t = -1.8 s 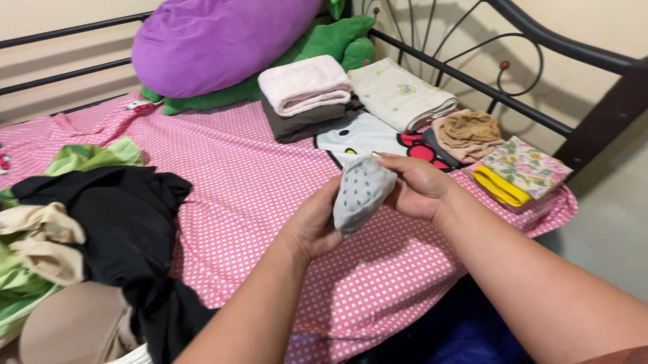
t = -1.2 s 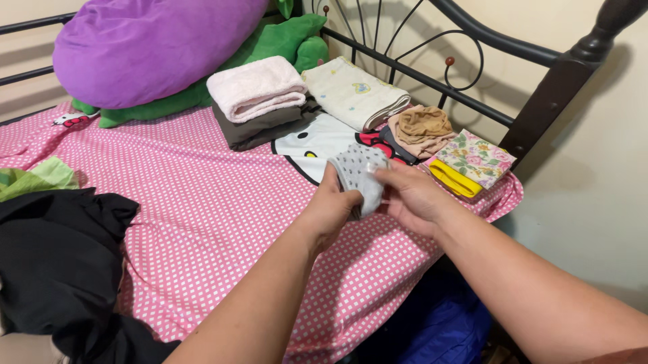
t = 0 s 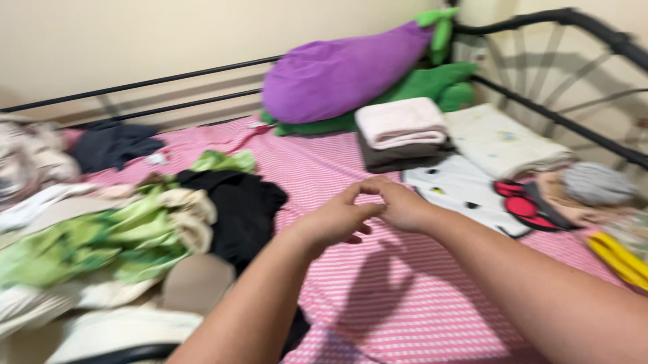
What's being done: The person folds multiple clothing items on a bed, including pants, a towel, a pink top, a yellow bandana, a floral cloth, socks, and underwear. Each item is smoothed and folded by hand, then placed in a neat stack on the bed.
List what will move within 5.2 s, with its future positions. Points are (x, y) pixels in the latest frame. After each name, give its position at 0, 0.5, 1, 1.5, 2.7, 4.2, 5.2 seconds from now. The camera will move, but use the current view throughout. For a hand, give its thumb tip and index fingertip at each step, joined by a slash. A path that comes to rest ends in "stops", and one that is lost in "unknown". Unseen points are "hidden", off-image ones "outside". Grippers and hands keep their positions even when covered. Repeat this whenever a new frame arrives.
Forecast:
cream socks: (189, 214) (204, 209) (287, 197) (479, 203) (580, 157) hidden hidden
off-white bra: (66, 211) (66, 211) (66, 211) hidden hidden (81, 198) (260, 172)
left hand: (383, 207)/(378, 195) (165, 241)/(165, 236) (289, 206)/(293, 171) (434, 199)/(440, 190) (456, 219)/(444, 206) (60, 216)/(36, 215) (264, 172)/(264, 159)
right hand: (369, 209)/(358, 184) (211, 234)/(205, 219) (299, 179)/(297, 158) (518, 199)/(506, 198) (565, 197)/(576, 164) (209, 253)/(197, 234) (324, 142)/(307, 136)

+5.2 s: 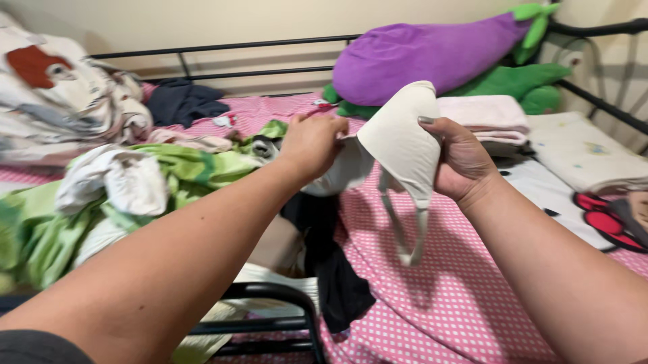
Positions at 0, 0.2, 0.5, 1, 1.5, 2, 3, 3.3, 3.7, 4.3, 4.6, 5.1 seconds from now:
off-white bra: (395, 142) (462, 133) (470, 166) (480, 188) (532, 128) (514, 232) outside outside hidden hidden hidden outside
white underwear: (114, 180) (114, 180) (114, 180) (114, 180) (114, 180) (114, 180) (114, 180) (114, 180) (114, 180) (144, 177) (286, 188) (504, 189)
left hand: (340, 147)/(342, 135) (378, 107)/(372, 119) (448, 151)/(456, 161) (448, 158)/(475, 169) (497, 240)/(507, 234) (490, 188)/(513, 209) (566, 207)/(536, 193) (546, 208)/(524, 191) (407, 134)/(410, 129) (165, 172)/(154, 173) (241, 134)/(235, 145) (382, 119)/(376, 108)
right hand: (423, 122)/(398, 115) (508, 120)/(476, 114) (492, 169)/(472, 167) (529, 184)/(500, 164) (583, 130)/(541, 120) (541, 233)/(520, 224) (642, 181)/outside (630, 182)/outside (396, 173)/(398, 147) (193, 183)/(182, 177) (325, 140)/(321, 128) (475, 160)/(464, 159)

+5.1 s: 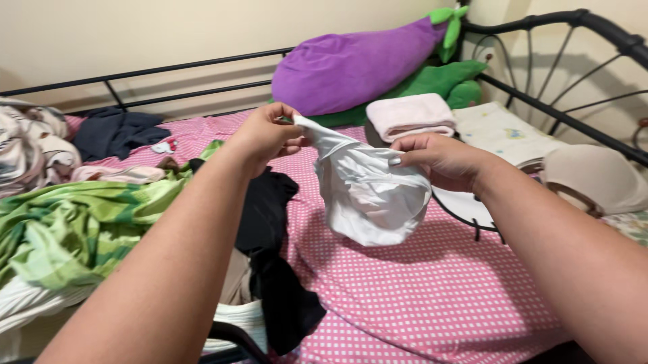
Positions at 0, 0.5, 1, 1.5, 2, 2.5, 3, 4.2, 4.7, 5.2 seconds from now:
white underwear: (370, 188) (445, 218) (426, 231) (434, 307) (395, 232) (423, 246) (423, 173) (412, 227) (420, 272) (434, 207)
left hand: (306, 130)/(300, 120) (374, 177)/(400, 185) (362, 237)/(363, 231) (382, 271)/(382, 280) (353, 184)/(353, 196) (334, 199)/(321, 205) (291, 137)/(293, 147) (383, 239)/(384, 234) (397, 244)/(414, 258) (404, 198)/(422, 198)
right hand: (394, 159)/(385, 159) (450, 136)/(426, 138) (467, 193)/(445, 190) (395, 263)/(384, 260) (469, 184)/(475, 188) (493, 202)/(506, 207) (525, 124)/(518, 133) (463, 239)/(456, 226) (430, 210)/(430, 208) (452, 234)/(434, 222)

